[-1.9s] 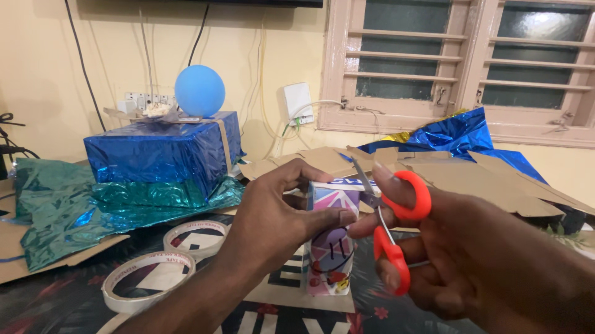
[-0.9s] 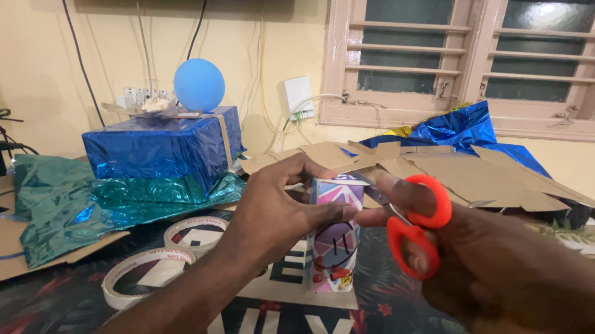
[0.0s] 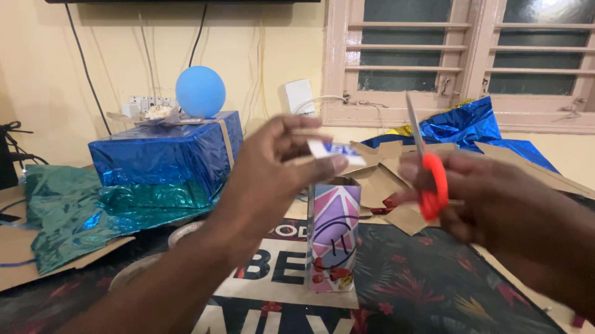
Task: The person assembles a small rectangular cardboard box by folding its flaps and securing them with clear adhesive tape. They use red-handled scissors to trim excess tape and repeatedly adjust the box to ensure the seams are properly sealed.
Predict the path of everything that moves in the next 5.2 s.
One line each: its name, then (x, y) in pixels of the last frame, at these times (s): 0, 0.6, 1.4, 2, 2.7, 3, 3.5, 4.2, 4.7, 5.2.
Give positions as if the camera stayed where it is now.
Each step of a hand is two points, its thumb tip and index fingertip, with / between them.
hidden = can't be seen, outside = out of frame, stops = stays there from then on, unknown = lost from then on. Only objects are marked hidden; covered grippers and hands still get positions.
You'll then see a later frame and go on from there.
red-handled scissors: (426, 169) (431, 169) (419, 191) (420, 185) (426, 171) (421, 188) (412, 183) (418, 185) (430, 167) (427, 194)
white card piece with blue logo: (337, 152) (348, 154) (350, 149) (347, 137) (341, 121) (347, 125) (356, 134) (364, 130) (368, 135) (350, 135)
left hand: (344, 165)/(323, 125) (352, 135)/(355, 146) (355, 138)/(356, 149) (348, 132)/(351, 140) (350, 129)/(340, 132) (350, 128)/(342, 137) (358, 137)/(349, 145) (362, 132)/(362, 131) (358, 139)/(362, 142) (346, 135)/(340, 143)
right hand: (416, 163)/(415, 182) (438, 157)/(420, 182) (427, 184)/(412, 211) (425, 159)/(400, 199) (439, 159)/(417, 181) (424, 166)/(405, 201) (419, 169)/(405, 202) (431, 168)/(402, 198) (457, 152)/(415, 172) (433, 166)/(410, 209)

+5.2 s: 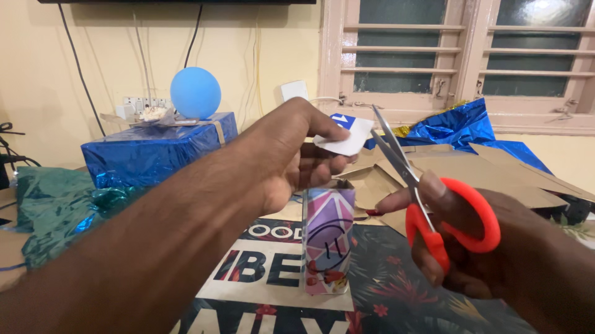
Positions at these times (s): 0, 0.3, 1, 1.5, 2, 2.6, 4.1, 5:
red-handled scissors: (422, 195) (414, 189) (410, 186) (468, 250) (468, 279) stops
white card piece with blue logo: (345, 135) (354, 140) (353, 142) (317, 137) (339, 134) (328, 166) (329, 179) (328, 180)
left hand: (341, 135)/(335, 142) (351, 136)/(345, 143) (348, 140)/(338, 147) (304, 130)/(303, 142) (328, 133)/(326, 143) (304, 166)/(309, 162) (324, 205)/(312, 178) (326, 189)/(314, 184)
right hand: (428, 166)/(405, 209) (428, 161)/(396, 200) (422, 166)/(400, 203) (472, 265)/(474, 256) (349, 157)/(352, 117) (347, 183)/(340, 164) (350, 187)/(340, 181) (350, 190)/(339, 182)

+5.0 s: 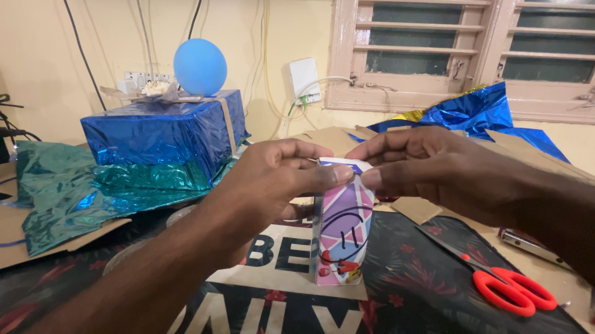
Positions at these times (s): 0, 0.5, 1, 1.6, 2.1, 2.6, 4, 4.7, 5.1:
roll of clear tape: (191, 221) (191, 221) (191, 221) (191, 221) (191, 221) (216, 208) hidden hidden hidden
left hand: (345, 176)/(328, 170) (343, 175)/(327, 166) (333, 169)/(309, 163) (123, 192)/(133, 203) (136, 201)/(142, 202) (232, 207)/(215, 214) (369, 153)/(389, 217) (411, 217)/(426, 208) (376, 191)/(396, 229)
right hand: (371, 178)/(356, 170) (371, 175)/(357, 165) (380, 154)/(375, 129) (454, 145)/(444, 145) (456, 169)/(442, 160) (427, 108)/(423, 101) (356, 87)/(349, 114) (340, 113)/(338, 131) (332, 139)/(331, 155)

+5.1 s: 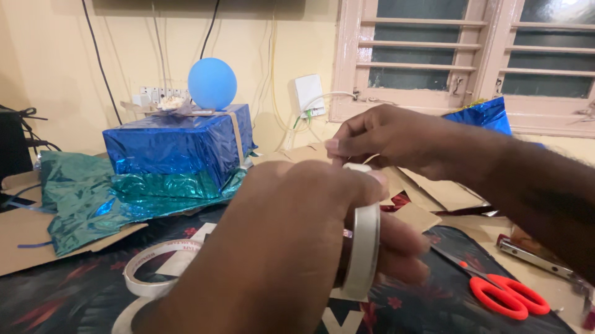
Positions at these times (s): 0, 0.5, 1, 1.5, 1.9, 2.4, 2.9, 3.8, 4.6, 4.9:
white card piece with blue logo: (348, 172) (348, 172) hidden hidden hidden hidden (360, 259) (369, 206) (364, 185) (365, 182)
roll of clear tape: (361, 237) (357, 271) (363, 282) (355, 283) (339, 277) (336, 265) (326, 263) (333, 273) (345, 278) (347, 285)
left hand: (370, 184)/(388, 218) (380, 226)/(394, 250) (369, 225)/(390, 258) (352, 227)/(362, 249) (331, 208)/(353, 230) (320, 200)/(339, 221) (307, 198)/(327, 219) (319, 205)/(344, 235) (372, 250)/(367, 245) (353, 257)/(320, 233)
right hand: (335, 145)/(335, 160) (338, 170)/(329, 189) (344, 185)/(329, 200) (423, 229)/(414, 206) (375, 294)/(372, 239) (365, 307)/(364, 242) (383, 275)/(368, 243) (369, 184)/(369, 183) (354, 157)/(359, 162) (353, 156)/(362, 161)

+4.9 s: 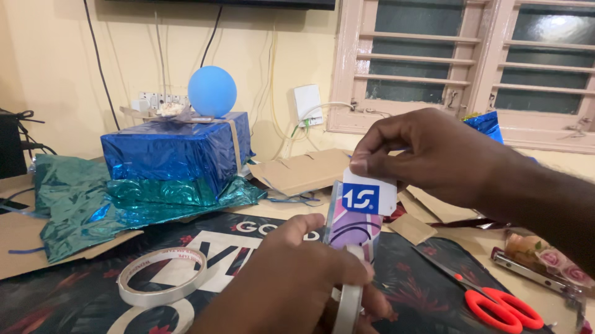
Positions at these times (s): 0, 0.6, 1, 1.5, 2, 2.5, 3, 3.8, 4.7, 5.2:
small pink and purple patterned box: (352, 234) (354, 234) (346, 237) (327, 228) (346, 227) (353, 226) (369, 235) hidden (364, 204) (362, 209)
white card piece with blue logo: (369, 193) (367, 199) (370, 201) (435, 241) (385, 172) (374, 177) (367, 177) (351, 165) (347, 181) (353, 182)
roll of clear tape: (349, 295) (347, 292) (326, 296) (332, 301) (360, 291) hidden hidden (437, 266) (429, 286) (376, 325)
left hand: (356, 267)/(322, 242) (344, 252)/(362, 270) (344, 241)/(330, 236) (318, 225)/(309, 217) (329, 211)/(299, 222) (372, 221)/(336, 223) (402, 246)/(379, 216) (409, 202)/(380, 213) (434, 238)/(411, 213) (389, 220)/(338, 188)
right hand: (357, 167)/(364, 171) (350, 174)/(362, 179) (363, 173)/(363, 176) (443, 216)/(445, 208) (384, 137)/(381, 161) (367, 147)/(353, 168) (356, 149)/(359, 169) (339, 149)/(338, 156) (335, 172)/(330, 172) (329, 174)/(329, 175)

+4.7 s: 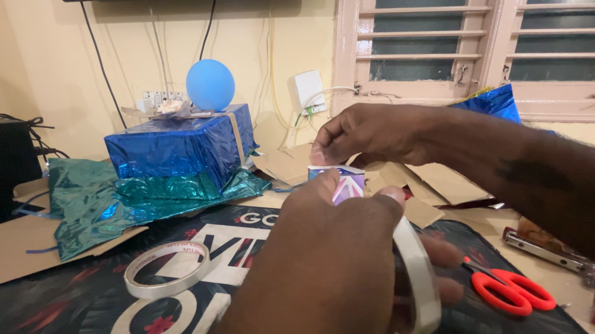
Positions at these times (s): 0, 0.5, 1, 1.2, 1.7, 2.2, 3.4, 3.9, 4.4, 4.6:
small pink and purple patterned box: (342, 193) (343, 198) (348, 205) (350, 206) (355, 209) (344, 207) (343, 224) stops
white card piece with blue logo: (337, 171) (342, 171) (345, 174) (348, 175) (354, 175) (338, 173) (336, 169) stops
roll of clear tape: (415, 272) (362, 313) hidden hidden hidden hidden hidden hidden hidden (322, 239)
left hand: (415, 223)/(398, 199) (370, 208)/(325, 179) (357, 225)/(319, 195) (355, 229)/(322, 199) (347, 240)/(321, 193) (345, 223)/(317, 170) (335, 199)/(334, 183) (331, 211)/(329, 205) (320, 197)/(336, 239) (315, 207)/(332, 246)
right hand: (323, 162)/(320, 163) (318, 164)/(319, 166) (327, 164)/(324, 174) (332, 171)/(326, 180) (338, 173)/(336, 188) (346, 187)/(315, 147) (349, 176)/(341, 160) (357, 171)/(335, 171) (337, 183)/(325, 178) (337, 184)/(340, 184)

